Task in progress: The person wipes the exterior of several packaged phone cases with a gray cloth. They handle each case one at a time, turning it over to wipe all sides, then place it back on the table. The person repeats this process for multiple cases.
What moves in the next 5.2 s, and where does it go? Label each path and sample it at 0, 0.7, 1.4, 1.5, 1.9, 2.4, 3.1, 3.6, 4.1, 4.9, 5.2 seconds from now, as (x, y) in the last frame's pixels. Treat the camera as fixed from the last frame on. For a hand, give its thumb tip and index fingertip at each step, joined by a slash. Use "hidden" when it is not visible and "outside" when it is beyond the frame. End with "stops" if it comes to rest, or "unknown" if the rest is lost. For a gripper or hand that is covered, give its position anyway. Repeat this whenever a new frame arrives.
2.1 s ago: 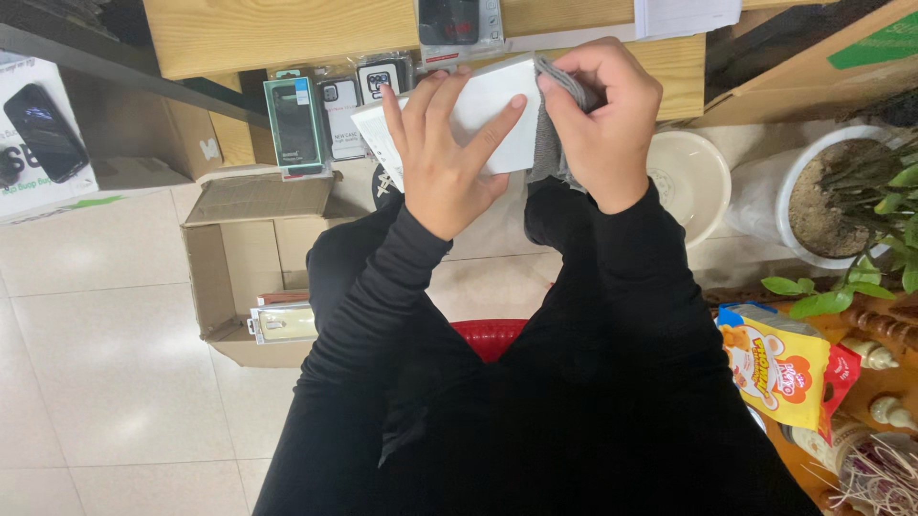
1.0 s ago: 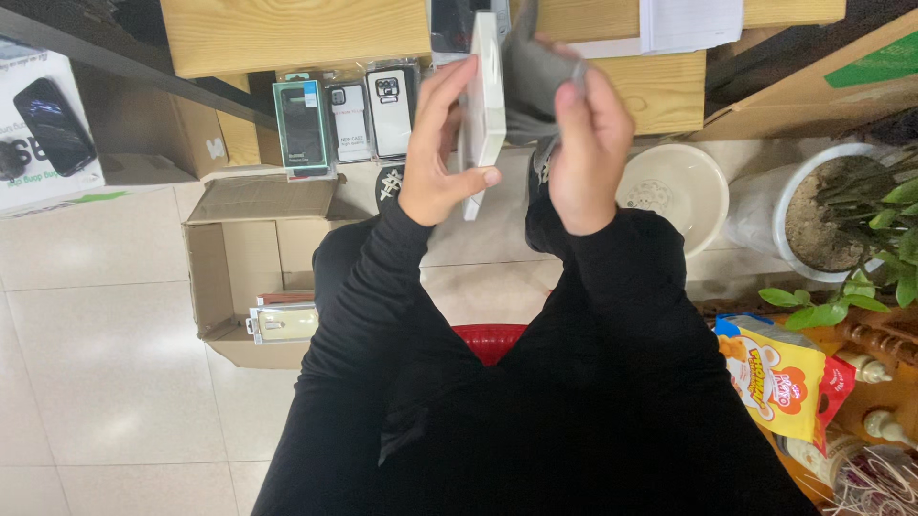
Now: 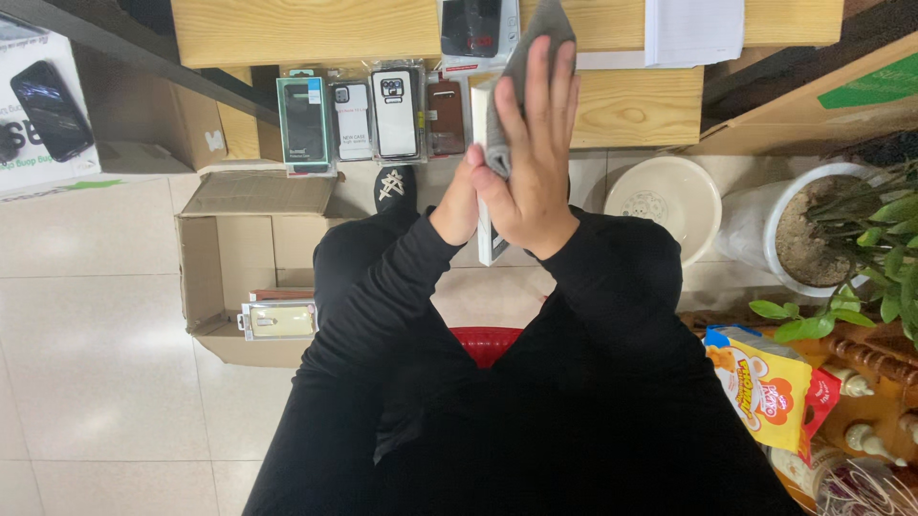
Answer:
gray cloth: (525, 75) (438, 156) (496, 151) (490, 156) (534, 82) (497, 102) (469, 125) (503, 136) (524, 101) (494, 151) (512, 135)
clear phone case in white box: (483, 165) (332, 77) (457, 137) (453, 148) (481, 157) (478, 179) (433, 127) (358, 101) (400, 107) (454, 98) (486, 122)
left hand: (477, 150)/(522, 131) (245, 82)/(325, 12) (442, 99)/(461, 74) (461, 108)/(474, 83) (469, 127)/(484, 66) (458, 138)/(490, 87) (379, 129)/(406, 53) (262, 92)/(304, 14) (361, 121)/(348, 32) (491, 173)/(427, 36) (508, 217)/(466, 57)
right hand: (481, 160)/(507, 91) (439, 220)/(413, 185) (515, 144)/(482, 113) (515, 147)/(473, 127) (528, 151)/(518, 75) (475, 181)/(467, 109) (457, 188)/(449, 126) (548, 113)/(504, 88) (553, 107)/(548, 113) (515, 209)/(485, 165) (530, 161)/(500, 106)

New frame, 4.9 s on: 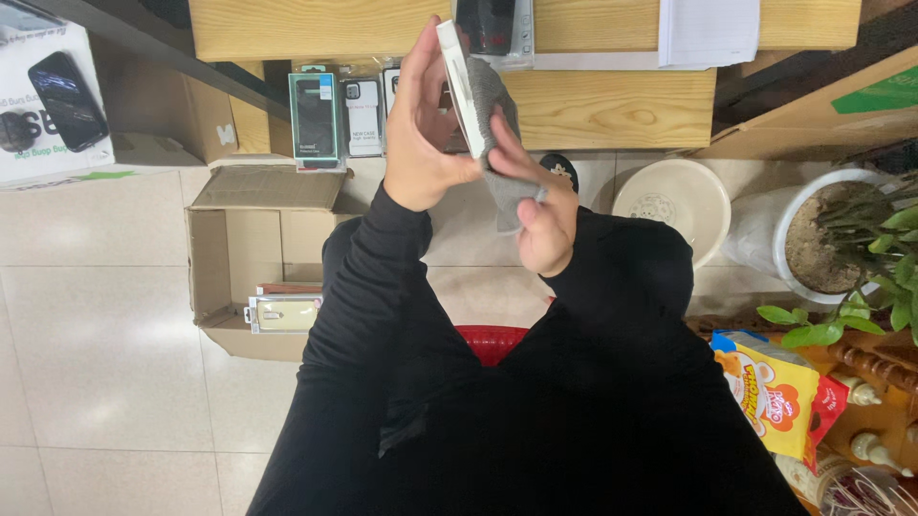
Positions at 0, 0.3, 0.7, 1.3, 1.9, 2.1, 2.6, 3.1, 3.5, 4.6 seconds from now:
gray cloth: (502, 151) (520, 135) (523, 133) (520, 121) (502, 110) (499, 121) (479, 129) (505, 125) (493, 119) (512, 139)
clear phone case in white box: (463, 97) (495, 122) (494, 123) (492, 127) (469, 123) (469, 112) (444, 94) (341, 62) (401, 80) (392, 76)
left hand: (498, 172)/(438, 36) (515, 216)/(476, 57) (504, 210)/(486, 64) (502, 207)/(485, 63) (447, 142)/(450, 43) (471, 152)/(457, 48) (451, 111)/(423, 45) (226, 71)/(273, 24) (313, 81)/(370, 39) (301, 124)/(299, 44)
right hand: (522, 208)/(493, 164) (538, 161)/(509, 106) (542, 140)/(511, 87) (536, 138)/(511, 82) (497, 150)/(483, 98) (504, 169)/(483, 114) (487, 162)/(470, 112) (552, 130)/(564, 165) (503, 192)/(501, 133) (542, 139)/(513, 105)

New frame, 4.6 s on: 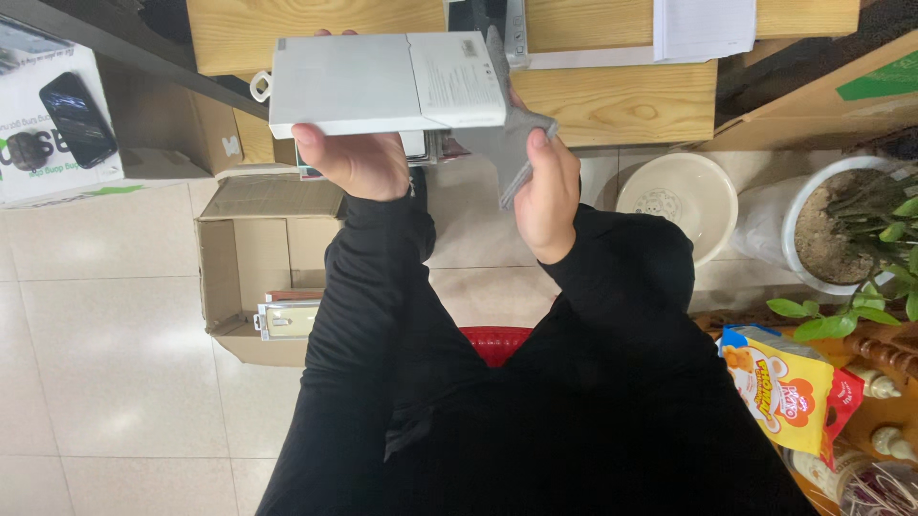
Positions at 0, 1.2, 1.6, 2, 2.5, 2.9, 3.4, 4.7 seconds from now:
gray cloth: (509, 140) (504, 149) (553, 91) (533, 131) (508, 141) (526, 62) (516, 101) (530, 109)
clear phone case in white box: (387, 83) (384, 87) (435, 124) (413, 107) (370, 89) (432, 112) (493, 143) (471, 146)
left hand: (299, 133)/(296, 56) (328, 149)/(274, 62) (370, 198)/(325, 72) (398, 196)/(293, 77) (373, 171)/(251, 77) (421, 142)/(371, 29) (495, 183)/(474, 68) (503, 117)/(417, 52)
right hand: (538, 139)/(509, 106) (552, 140)/(546, 169) (580, 107)/(557, 123) (563, 114)/(552, 98) (554, 121)/(530, 106) (538, 162)/(511, 104) (520, 156)/(511, 66) (534, 132)/(530, 81)

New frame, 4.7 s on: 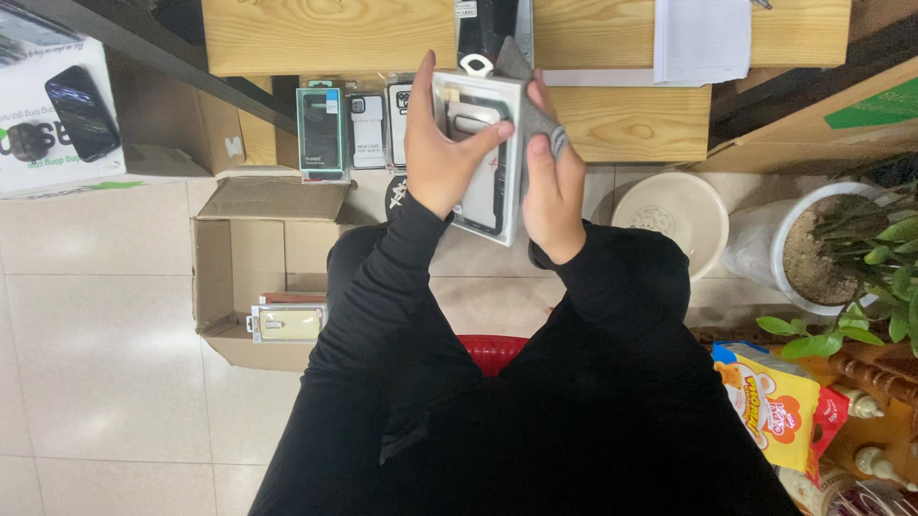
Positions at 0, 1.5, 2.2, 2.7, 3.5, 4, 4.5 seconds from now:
gray cloth: (536, 122) (539, 80) (497, 123) (435, 184) (533, 181) (551, 138) (544, 133)
clear phone case in white box: (476, 155) (477, 115) (498, 132) (394, 86) (441, 84) (493, 19) (492, 13)
left hand: (509, 129)/(428, 63) (444, 104)/(471, 70) (436, 112)/(489, 91) (319, 65)/(401, 34) (401, 65)/(440, 51) (507, 46)/outside (500, 99)/(489, 9)
right hand: (540, 144)/(538, 95) (517, 150)/(514, 102) (457, 201)/(451, 133) (439, 247)/(410, 213) (502, 158)/(506, 109) (539, 96)/(543, 69) (532, 94)/(533, 68)

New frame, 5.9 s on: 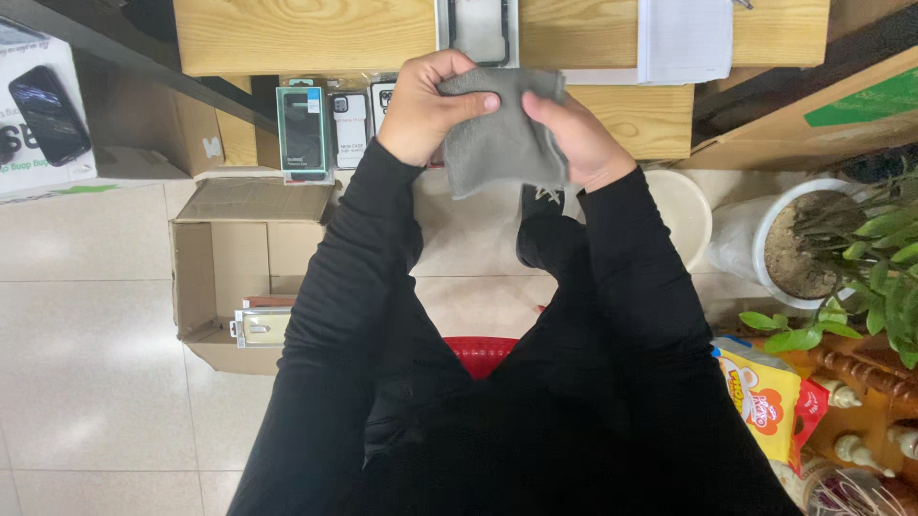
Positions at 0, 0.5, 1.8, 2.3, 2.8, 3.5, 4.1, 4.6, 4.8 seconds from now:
gray cloth: (502, 132) (578, 82) (663, 28) (572, 70) (536, 81) (491, 118) (525, 100) (507, 172) (525, 156)
brown phone case in clear package: (442, 130) (442, 130) (554, 167) (507, 93) (422, 100) (466, 172) (479, 156) (472, 111) (480, 114)
left hand: (501, 106)/(482, 100) (499, 157)/(493, 180) (534, 230)/(535, 194) (490, 126)/(475, 77) (369, 81)/(439, 47) (463, 137)/(490, 100) (436, 154)/(498, 110) (484, 174)/(462, 68) (500, 186)/(476, 82)
right hand: (526, 101)/(504, 91) (627, 45)/(603, 41) (705, 15)/(679, 11) (552, 50)/(565, 55) (591, 49)/(557, 42) (452, 195)/(451, 123) (521, 136)/(528, 61) (511, 203)/(496, 120) (531, 174)/(503, 102)

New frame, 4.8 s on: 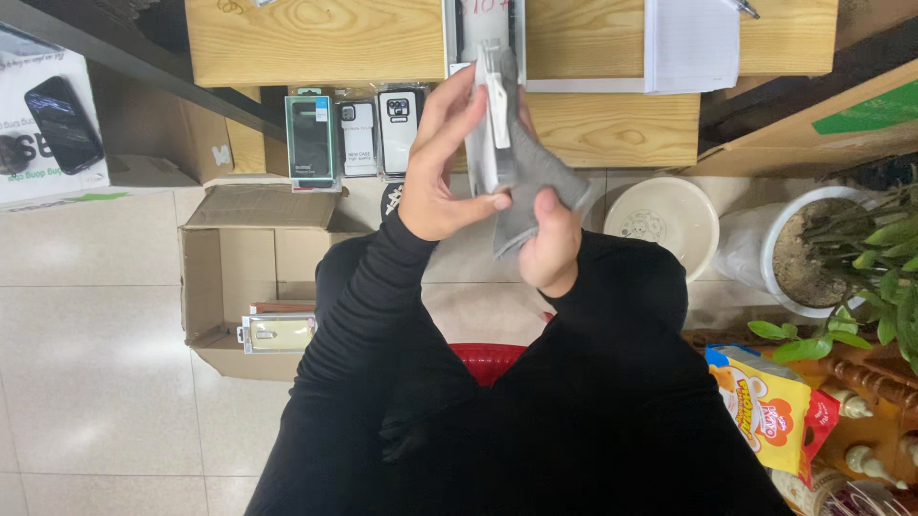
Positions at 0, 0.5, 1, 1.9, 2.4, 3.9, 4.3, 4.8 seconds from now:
gray cloth: (536, 175) (566, 121) (524, 176) (502, 132) (476, 178) (553, 125) (454, 209) (532, 147)
brown phone case in clear package: (491, 132) (511, 153) (461, 110) (478, 177) (473, 167) (472, 157) (442, 130) (417, 131)
left hand: (511, 204)/(488, 101) (538, 216)/(527, 148) (502, 173)/(455, 85) (449, 154)/(492, 129) (408, 128)/(481, 120) (418, 113)/(486, 97) (379, 110)/(458, 90) (349, 96)/(420, 61)
right hand: (543, 194)/(514, 120) (586, 169)/(556, 114) (543, 197)/(512, 140) (484, 201)/(471, 129) (452, 253)/(420, 201) (568, 139)/(549, 136) (442, 273)/(419, 224) (588, 158)/(559, 129)

